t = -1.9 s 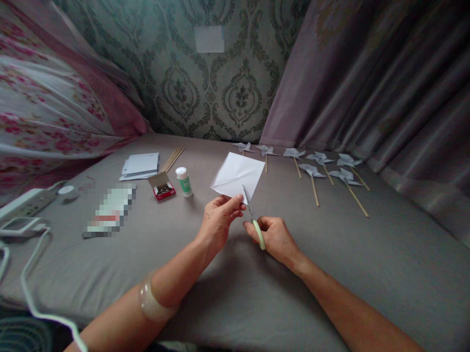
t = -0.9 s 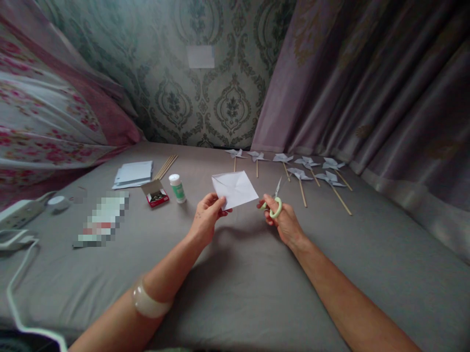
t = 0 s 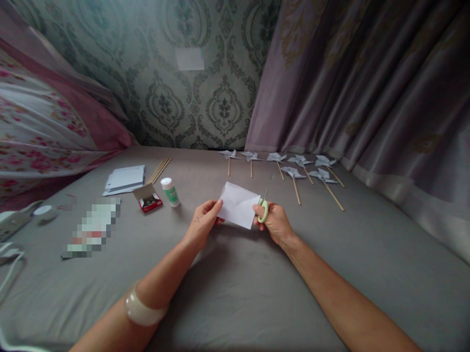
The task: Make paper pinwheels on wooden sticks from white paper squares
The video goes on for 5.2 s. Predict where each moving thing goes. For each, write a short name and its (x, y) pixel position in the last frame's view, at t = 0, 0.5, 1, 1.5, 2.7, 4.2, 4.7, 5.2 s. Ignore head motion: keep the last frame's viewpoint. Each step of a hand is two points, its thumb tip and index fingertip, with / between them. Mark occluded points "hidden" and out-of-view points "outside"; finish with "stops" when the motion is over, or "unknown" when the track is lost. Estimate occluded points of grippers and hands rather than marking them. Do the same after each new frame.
white paper square: (239, 205) (243, 194) (237, 195) (211, 176) (217, 182) (216, 184) (220, 184) (221, 184)
green-handled scissors: (264, 203) (271, 199) (268, 202) (239, 224) stops
left hand: (227, 200)/(227, 206) (240, 212)/(236, 214) (240, 213)/(235, 218) (220, 196)/(215, 202) (226, 200)/(222, 207) (227, 201)/(222, 207) (230, 204)/(226, 209) (230, 204)/(227, 209)
right hand: (251, 207)/(257, 213) (256, 201)/(257, 210) (252, 203)/(253, 212) (226, 228)/(238, 238) (225, 232)/(237, 243) (228, 234)/(241, 243) (227, 232)/(239, 240) (228, 230)/(241, 240)

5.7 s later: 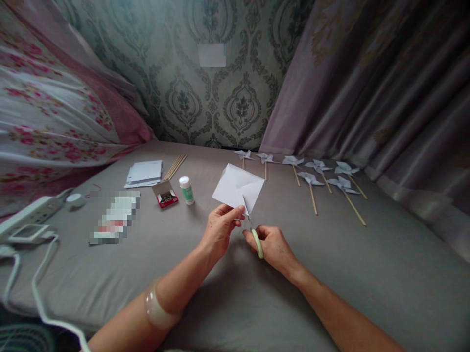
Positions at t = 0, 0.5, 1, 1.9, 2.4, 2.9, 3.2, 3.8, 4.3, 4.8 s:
white paper square: (238, 189) (236, 197) (243, 204) (245, 205) (249, 205) (248, 205) stops
green-handled scissors: (253, 229) (255, 235) (267, 244) (270, 241) (273, 241) (282, 248) (310, 237) (332, 252) (342, 255) (351, 261)
left hand: (247, 207)/(241, 211) (222, 188)/(219, 190) (230, 195)/(225, 195) (234, 197)/(231, 196) (238, 196)/(242, 205) (248, 214)/(244, 210) (245, 211)/(241, 207) stops
right hand: (242, 234)/(254, 246) (247, 240)/(259, 252) (255, 249)/(273, 264) (262, 250)/(279, 259) (265, 249)/(282, 259) (273, 259)/(287, 263) (302, 249)/(325, 259) (333, 263)/(345, 267) (342, 267)/(355, 271) (357, 257)/(361, 264)

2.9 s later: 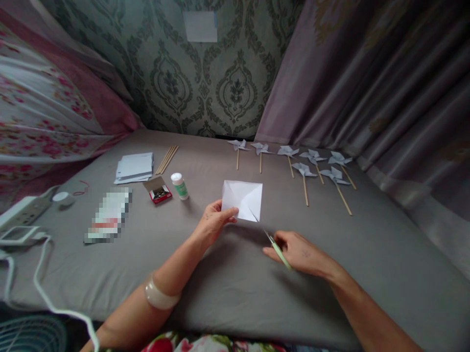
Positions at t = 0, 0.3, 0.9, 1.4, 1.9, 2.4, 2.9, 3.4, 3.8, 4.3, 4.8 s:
white paper square: (242, 200) (239, 199) (238, 198) (238, 199) (239, 198) (243, 204) (251, 203) (250, 204) (251, 203) stops
green-handled scissors: (273, 242) (300, 230) (319, 241) (328, 243) (335, 248) (345, 249) stops
left hand: (241, 211)/(238, 206) (239, 209)/(235, 203) (238, 207)/(235, 203) (238, 208)/(235, 202) (237, 206)/(234, 203) (237, 204)/(237, 208) (236, 212)/(239, 204) (238, 211)/(241, 209) (237, 210)/(242, 210) (238, 211)/(242, 211) (226, 209)/(229, 202)
right hand: (265, 252)/(277, 254) (291, 240)/(312, 249) (319, 251)/(329, 254) (327, 254)/(338, 257) (341, 245)/(343, 251) (252, 208)/(254, 212) (262, 208)/(264, 202) (255, 214)/(253, 207) (248, 219)/(247, 208) stops

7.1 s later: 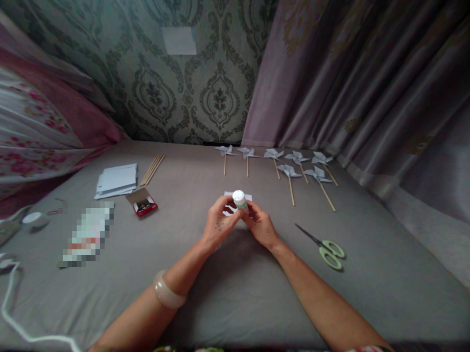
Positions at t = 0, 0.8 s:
green and white glue stick: (240, 202) (268, 185)
left hand: (245, 209)/(240, 204) (226, 206)/(230, 205)
right hand: (240, 212)/(239, 201) (272, 190)/(272, 186)

